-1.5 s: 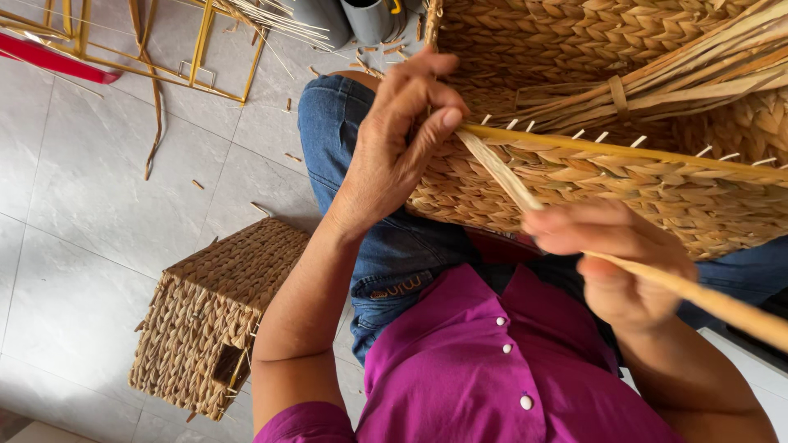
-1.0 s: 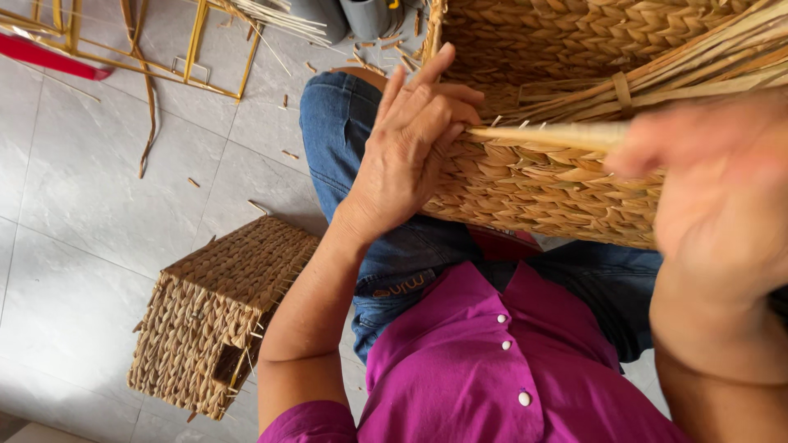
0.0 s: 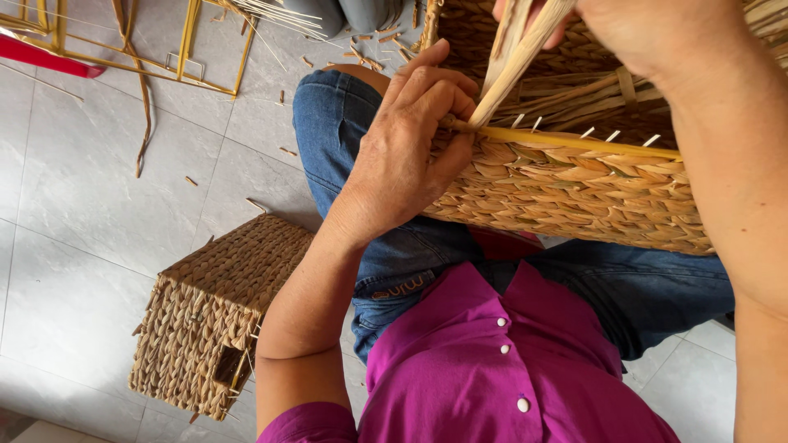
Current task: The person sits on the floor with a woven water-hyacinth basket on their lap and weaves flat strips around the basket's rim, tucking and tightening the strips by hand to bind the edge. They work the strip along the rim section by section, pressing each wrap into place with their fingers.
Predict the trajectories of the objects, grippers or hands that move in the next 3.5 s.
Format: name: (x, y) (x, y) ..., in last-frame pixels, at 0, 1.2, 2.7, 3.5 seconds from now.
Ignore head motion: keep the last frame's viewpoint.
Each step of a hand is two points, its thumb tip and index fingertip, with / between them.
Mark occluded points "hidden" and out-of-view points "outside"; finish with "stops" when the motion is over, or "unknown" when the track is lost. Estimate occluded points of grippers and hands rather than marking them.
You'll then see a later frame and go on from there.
large rectangular woven basket: (597, 123) (600, 130) (617, 129) (670, 119)
flat water-hyacinth strip: (527, 43) (509, 48) (596, 272) outside
left hand: (459, 135)/(462, 116) (473, 125)/(463, 113) (464, 128)/(483, 119) (486, 97)/(468, 109)
right hand: outside/(517, 3) (473, 80)/(479, 79) (571, 283)/(563, 278) (700, 86)/(734, 32)

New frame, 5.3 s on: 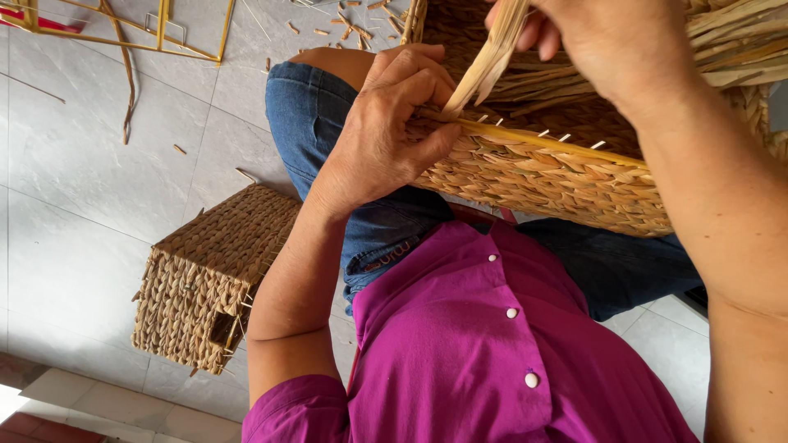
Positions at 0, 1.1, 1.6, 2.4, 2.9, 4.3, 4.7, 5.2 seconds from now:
large rectangular woven basket: (585, 123) (594, 125) (612, 118) (605, 114) (608, 119) (594, 121) (594, 122) (599, 119)
flat water-hyacinth strip: (499, 43) (490, 45) (477, 56) (460, 215) (601, 229) (505, 44) (502, 45) (494, 60)
left hand: (452, 130)/(444, 109) (456, 137)/(446, 101) (450, 100)/(445, 96) (462, 93)/(451, 92) (455, 110)/(453, 97) (457, 133)/(451, 114) (459, 128)/(452, 98) (466, 122)/(457, 103)

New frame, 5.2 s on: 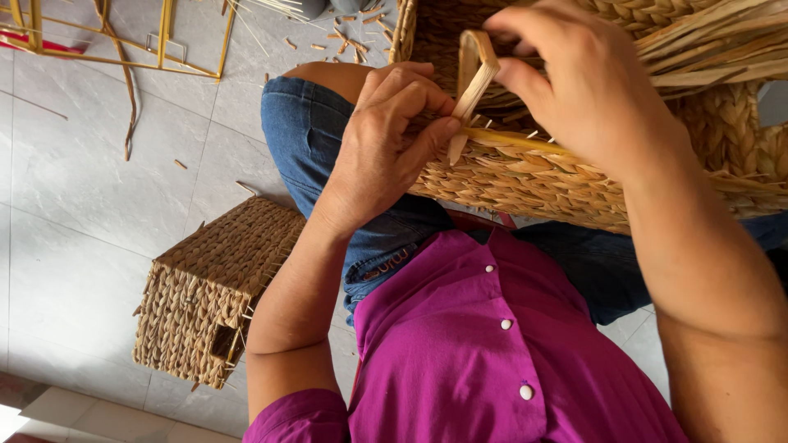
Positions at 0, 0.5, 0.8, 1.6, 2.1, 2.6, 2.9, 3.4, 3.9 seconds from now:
flat water-hyacinth strip: (480, 68) (454, 214) (431, 203) (487, 266) (524, 30) (517, 38) (495, 55) (489, 60) (492, 72)
left hand: (456, 128)/(446, 110) (455, 117)/(438, 111) (454, 116)/(437, 111) (437, 129)/(463, 124) (474, 119)/(466, 117) (470, 109)/(469, 107) (466, 127)/(468, 112) (462, 139)/(452, 114) (462, 132)/(451, 110)
right hand: (489, 78)/(491, 55) (459, 286)/(455, 278) (448, 184)/(439, 172) (458, 260)/(459, 240) (566, 21)/(552, 50) unknown

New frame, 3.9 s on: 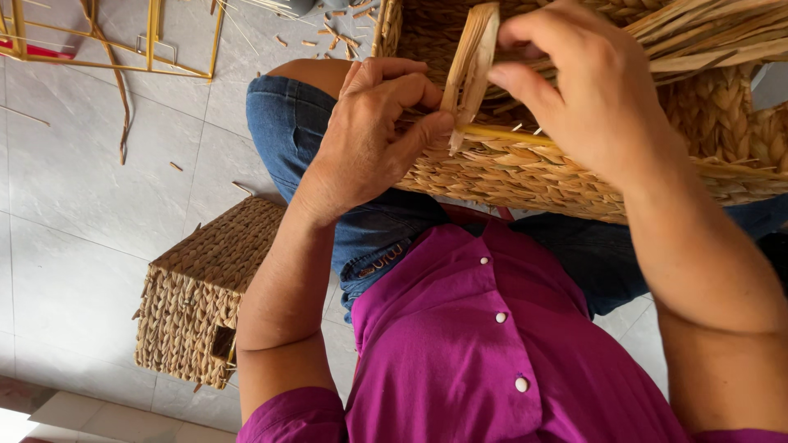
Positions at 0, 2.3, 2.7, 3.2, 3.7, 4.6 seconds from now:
flat water-hyacinth strip: (474, 62) (504, 46) (490, 68) (492, 70) (483, 89) (479, 91)
left hand: (446, 123)/(434, 102) (469, 138)/(463, 113) (468, 134)/(453, 125) (469, 131)/(452, 115) (464, 139)/(451, 115) (457, 111)/(447, 113)

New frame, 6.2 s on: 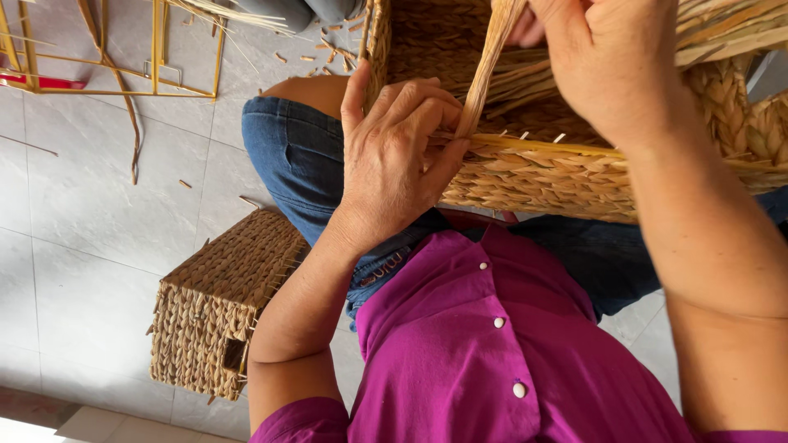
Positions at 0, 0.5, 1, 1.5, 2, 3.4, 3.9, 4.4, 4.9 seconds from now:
flat water-hyacinth strip: (492, 49) (488, 82) (477, 98) (482, 103) (484, 207) (495, 99) (491, 101) (493, 119) (491, 207)
left hand: (464, 140)/(456, 122) (459, 148)/(452, 130) (457, 147)/(448, 123) (458, 127)/(450, 127) (464, 126)/(454, 124) (474, 151)/(464, 137) (476, 149)/(463, 125) (482, 144)/(469, 138) (481, 139)/(465, 129)
right hand: outside/(523, 4) (505, 52)/(476, 52) (488, 72)/(467, 71) (487, 168)/(502, 149) (517, 201)/(494, 192) (501, 61)/(481, 62) (491, 70)/(479, 76) (516, 120)/(503, 88) (497, 271)/(501, 255)

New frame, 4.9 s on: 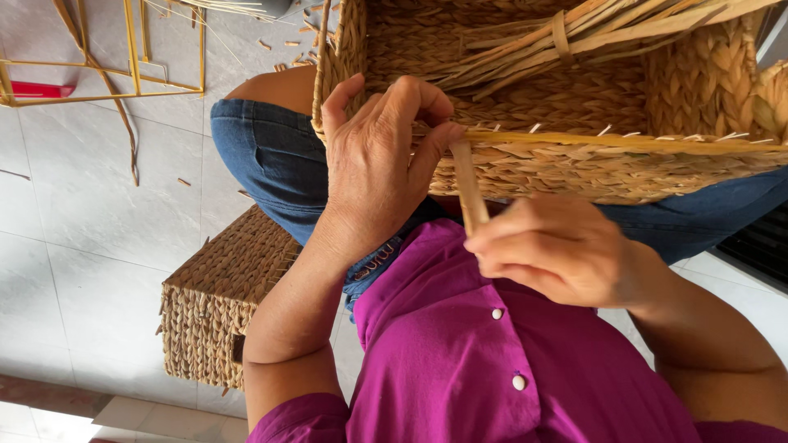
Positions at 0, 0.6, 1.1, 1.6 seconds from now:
flat water-hyacinth strip: (470, 197) (514, 198) (477, 52) (477, 90)
left hand: (456, 124)/(437, 114) (445, 137)/(459, 118) (463, 114)/(453, 120) (452, 131)/(452, 122)
right hand: (481, 263)/(482, 247) (489, 193)/(481, 182) (489, 32)/(484, 33) (491, 64)/(475, 55)

